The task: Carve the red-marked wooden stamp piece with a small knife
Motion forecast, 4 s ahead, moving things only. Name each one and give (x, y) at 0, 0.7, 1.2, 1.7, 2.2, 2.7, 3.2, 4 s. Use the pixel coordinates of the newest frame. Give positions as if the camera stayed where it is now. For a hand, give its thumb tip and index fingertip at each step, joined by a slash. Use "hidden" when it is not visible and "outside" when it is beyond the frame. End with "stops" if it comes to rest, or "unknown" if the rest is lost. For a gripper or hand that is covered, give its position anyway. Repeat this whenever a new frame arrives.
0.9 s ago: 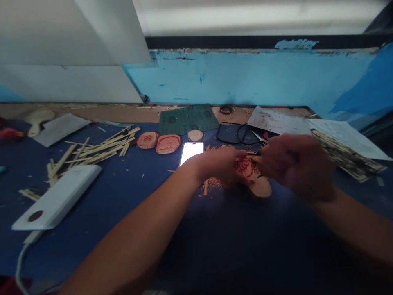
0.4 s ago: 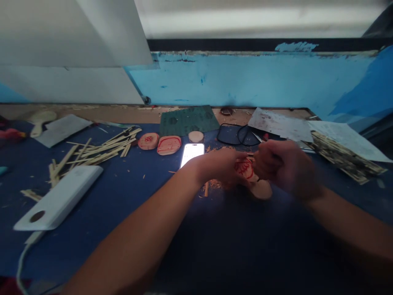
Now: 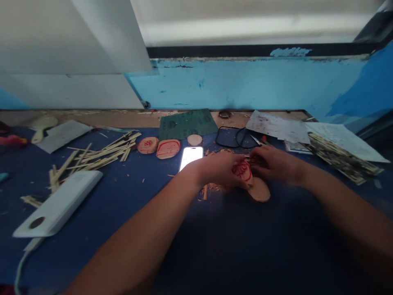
red-marked wooden stamp piece: (243, 172) (242, 171) (241, 162) (238, 152) (252, 178) (255, 178) (250, 177) (255, 177)
small carving knife: hidden (275, 171) (265, 176) hidden hidden hidden hidden hidden
left hand: (249, 190)/(247, 161) (249, 189)/(246, 165) (247, 177)/(253, 152) (242, 145)/(245, 142) (254, 161)/(252, 169) (263, 193)/(267, 177) (255, 190)/(257, 184) (254, 192)/(256, 183)
right hand: (252, 164)/(253, 161) (264, 137)/(268, 145) (268, 140)/(265, 162) (278, 135)/(281, 160) (287, 134)/(303, 165) (286, 143)/(299, 163) (274, 153)/(280, 166) (272, 147)/(295, 174)

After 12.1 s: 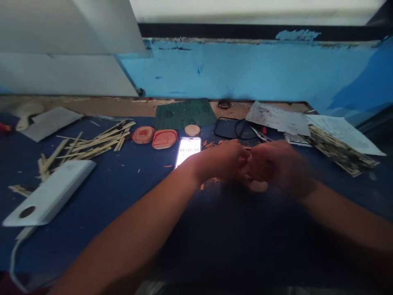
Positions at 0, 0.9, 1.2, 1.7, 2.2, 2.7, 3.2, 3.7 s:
left hand: (248, 187)/(245, 175) (248, 186)/(245, 174) (248, 186)/(244, 174) (246, 185)/(244, 175) (247, 186)/(245, 174) (246, 184)/(243, 175) (246, 184)/(244, 174) (246, 185)/(255, 171)
right hand: (252, 150)/(277, 174) (252, 150)/(276, 173) (252, 150)/(275, 175) (252, 152)/(278, 175) (253, 148)/(277, 173) (250, 153)/(273, 179) (249, 151)/(270, 181) (271, 127)/(285, 152)

